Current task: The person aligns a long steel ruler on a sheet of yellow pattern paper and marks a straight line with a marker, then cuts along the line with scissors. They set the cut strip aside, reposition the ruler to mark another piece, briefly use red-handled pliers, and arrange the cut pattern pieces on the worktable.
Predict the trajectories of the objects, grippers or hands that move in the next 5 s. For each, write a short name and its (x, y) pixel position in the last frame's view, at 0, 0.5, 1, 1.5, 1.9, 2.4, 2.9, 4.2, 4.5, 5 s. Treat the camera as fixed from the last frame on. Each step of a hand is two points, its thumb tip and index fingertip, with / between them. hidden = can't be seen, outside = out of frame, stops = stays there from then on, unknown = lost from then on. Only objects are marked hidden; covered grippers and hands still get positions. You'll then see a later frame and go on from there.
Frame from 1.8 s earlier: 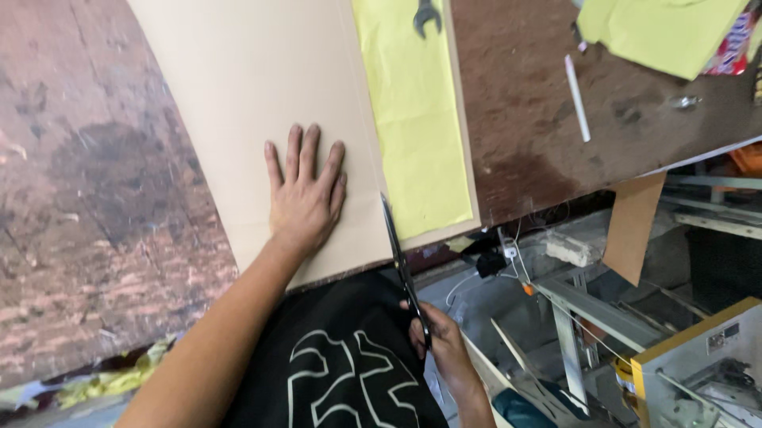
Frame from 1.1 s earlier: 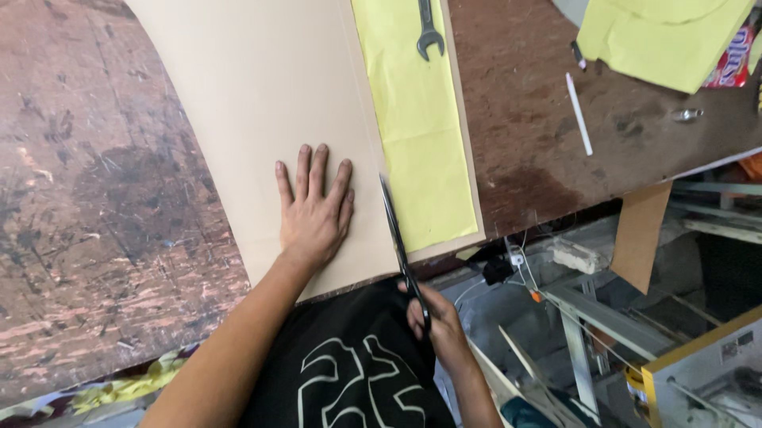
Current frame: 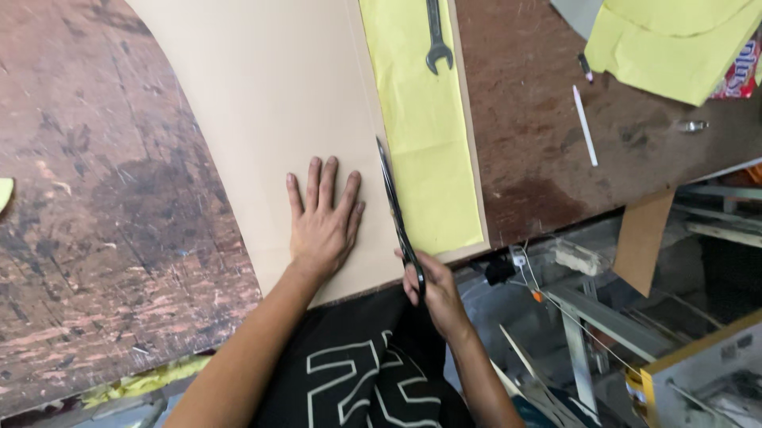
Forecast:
black scissors: (399, 224) (394, 206) (390, 184) (387, 166) (381, 144) (376, 116) (368, 85) (354, 31) (352, 13) (391, 143)
left hand: (361, 207)/(355, 173) (362, 208)/(356, 174) (362, 209)/(356, 174) (361, 212)/(356, 175) (361, 213)/(356, 178) (361, 215)/(356, 179) (361, 217)/(357, 181) (362, 220)/(357, 183) (363, 220)/(358, 182) (379, 224)/(354, 174)
right hand: (408, 271)/(396, 254) (407, 251)/(394, 241) (403, 238)/(390, 226) (400, 220)/(386, 211) (393, 201)/(381, 195) (388, 178)/(375, 173) (381, 155)/(370, 149) (367, 108)/(359, 104) (363, 89)/(356, 85) (405, 208)/(391, 197)

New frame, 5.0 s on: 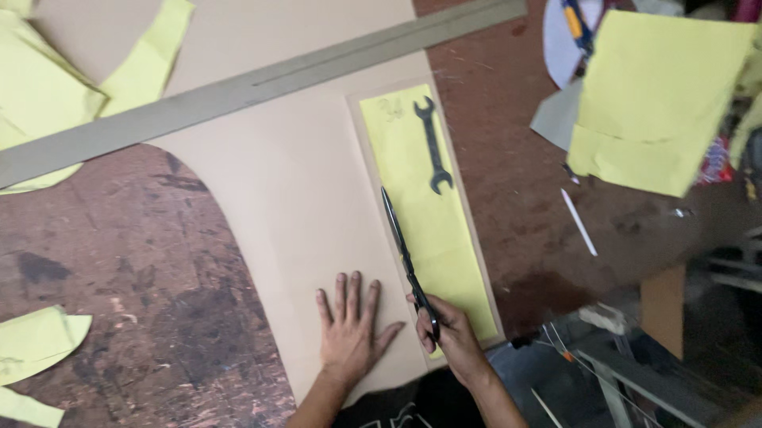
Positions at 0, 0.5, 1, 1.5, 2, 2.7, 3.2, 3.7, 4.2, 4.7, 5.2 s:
black scissors: (406, 264) (549, 245) (597, 176) stops
white marking pen: (579, 221) (579, 221) (579, 221) (579, 221) (563, 217) (445, 153) (521, 232) (500, 325) (504, 341) (485, 339) (488, 340)
steel wrench: (432, 145) (432, 145) (432, 145) (432, 145) (432, 145) (435, 131) (513, 151) stops
rectangular yellow paper pattern: (426, 218) (426, 218) (426, 218) (426, 218) (426, 218) (424, 220) (363, 216) (337, 254) stops
rectangular beige fabric strip: hidden (455, 211) (455, 211) (455, 211) (455, 211) (455, 211) (455, 211) (455, 211) (430, 204) stops
large beige fabric sheet: (312, 232) (295, 235) (301, 248) (271, 310) stops
left hand: (399, 325)/(374, 280) (308, 306)/(303, 293) (302, 298)/(275, 286) (410, 247)/(372, 234) (400, 247)/(356, 232) (412, 267)/(380, 247) (341, 276)/(337, 278) (441, 326)/(439, 291) (458, 330)/(468, 268) (454, 334)/(471, 271) (455, 334)/(474, 272)
right hand: (422, 312)/(408, 299) (535, 286)/(533, 268) (596, 217)/(607, 195) (560, 225)/(569, 196) (548, 216)/(561, 182) (434, 160)/(445, 141) (511, 224)/(505, 227) (495, 315)/(477, 297) (499, 327)/(482, 312) (497, 335)/(473, 321) (500, 335)/(478, 317)

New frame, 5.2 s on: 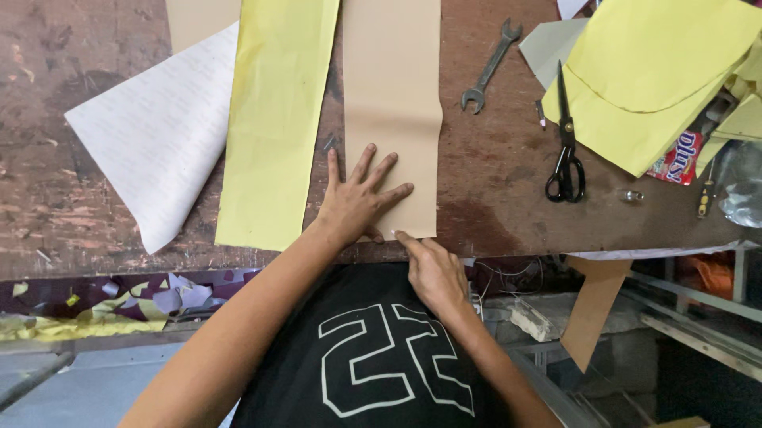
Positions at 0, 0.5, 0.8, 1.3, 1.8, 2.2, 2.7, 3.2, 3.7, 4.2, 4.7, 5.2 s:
white marking pen: (396, 234) (421, 225) (411, 225) (402, 245) (435, 232) (401, 226) (454, 209) (444, 223) (447, 167) (556, 182) (656, 140) outside
rectangular yellow paper pattern: (277, 105) (277, 105) (277, 105) (277, 105) (277, 105) (277, 105) (277, 105) (294, 103) (386, 164) (474, 140) (582, 109) outside
rectangular beige fabric strip: (392, 101) (392, 101) (392, 101) (392, 100) (387, 105) (377, 28) stops
left hand: (374, 241)/(412, 183) (373, 244)/(412, 183) (373, 243)/(411, 181) (373, 244)/(412, 184) (372, 250)/(392, 185) (374, 251)/(395, 184) (383, 226)/(388, 171) (267, 109)/(229, 55) (353, 195)/(353, 145) (410, 161)/(408, 150) (550, 62)/(522, 36) (511, 88)/(483, 50)
right hand: (415, 251)/(400, 229) (434, 240)/(422, 221) (423, 240)/(413, 220) (419, 262)/(407, 241) (436, 250)/(432, 221) (403, 238)/(398, 216) (455, 228)/(457, 203) (442, 238)/(441, 224) (418, 184)/(447, 121) (516, 194)/(529, 170) (631, 164)/(628, 125) outside

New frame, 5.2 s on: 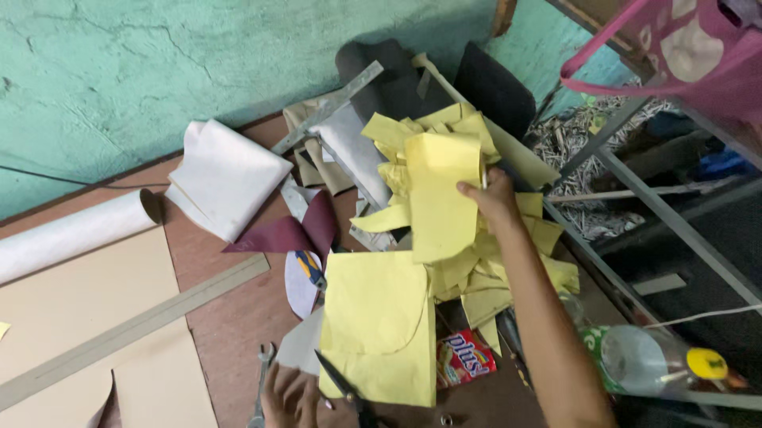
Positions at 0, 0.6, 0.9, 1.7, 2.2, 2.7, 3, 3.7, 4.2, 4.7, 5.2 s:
white marking pen: (485, 178) (433, 202) (441, 182) (342, 398) outside outside outside outside outside outside outside
rectangular yellow paper pattern: (444, 196) (444, 165) (453, 146) hidden hidden hidden hidden hidden (414, 193) (414, 193) hidden
rectangular beige fabric strip: (161, 386) (161, 386) (161, 386) (161, 386) (161, 386) (161, 386) (161, 386) outside outside outside outside
large beige fabric sheet: (65, 398) (65, 398) (65, 398) (65, 398) (65, 398) outside outside outside outside stops
left hand: (306, 374)/(270, 360) (295, 410)/(269, 396) outside/(273, 411) outside outside outside outside outside outside outside outside
right hand: (458, 185)/(464, 171) (420, 205)/(432, 177) (429, 184)/(441, 163) (327, 412)/(321, 399) outside outside/(278, 424) outside/(290, 417) outside outside outside outside

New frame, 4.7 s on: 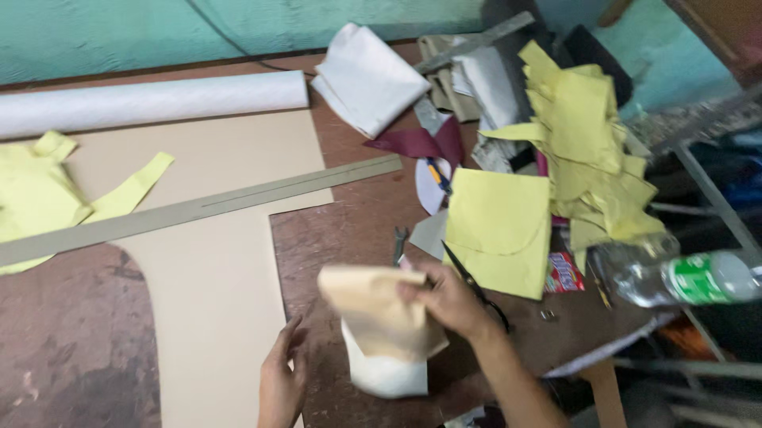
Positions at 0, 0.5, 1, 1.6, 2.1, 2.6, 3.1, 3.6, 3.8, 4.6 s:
white marking pen: (417, 273) (335, 300) (285, 305) (133, 371) (128, 422) outside outside (326, 408) (346, 364) (368, 353)
rectangular beige fabric strip: (381, 321) (301, 360) outside outside outside hidden hidden hidden hidden hidden
long steel ruler: (190, 210) (190, 210) (190, 210) (190, 210) (190, 210) (190, 210) (190, 210) (190, 210) (206, 210) (168, 178)
left hand: (303, 350)/(298, 318) (314, 392)/(244, 356) (213, 427)/(208, 396) outside outside outside (134, 423)/(144, 397) (213, 307)/(218, 283) (203, 248)/(198, 224) (131, 345)/(125, 323)
right hand: (400, 293)/(397, 279) (336, 325)/(328, 317) (254, 319)/(253, 300) (99, 387)/(108, 365) (116, 423)/(128, 399) outside outside (324, 411)/(326, 388) (351, 372)/(352, 346) (372, 357)/(370, 338)

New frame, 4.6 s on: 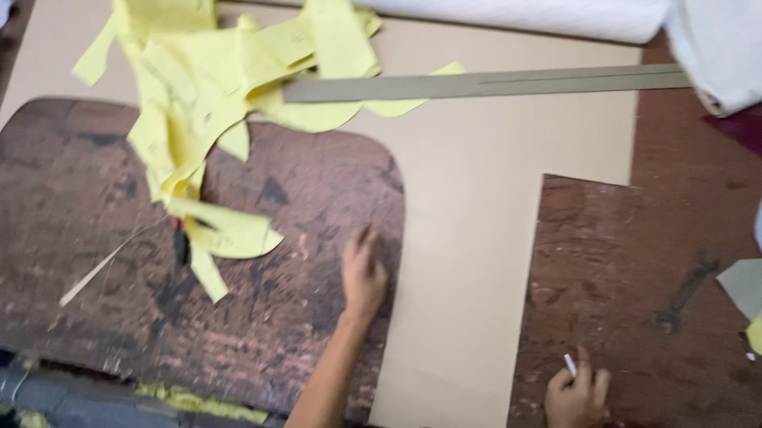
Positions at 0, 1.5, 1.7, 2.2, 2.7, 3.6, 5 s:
white marking pen: (571, 366) (439, 394) (464, 409) (495, 409) (494, 421) outside (493, 427)
narrow yellow paper pattern with flared ends: hidden (381, 322) (434, 320) (499, 293) (502, 305) (502, 313) (505, 304)
left hand: (372, 250)/(375, 228) (346, 268)/(352, 234) (417, 238)/(423, 199) (493, 231)/(498, 188) (508, 288)/(507, 231) (512, 300)/(509, 233) (514, 279)/(510, 216)
right hand: (575, 373)/(580, 352) (412, 392)/(418, 389) (440, 404)/(444, 403) (477, 398)/(487, 398) (481, 409)/(495, 407) outside (484, 424)/(505, 396)

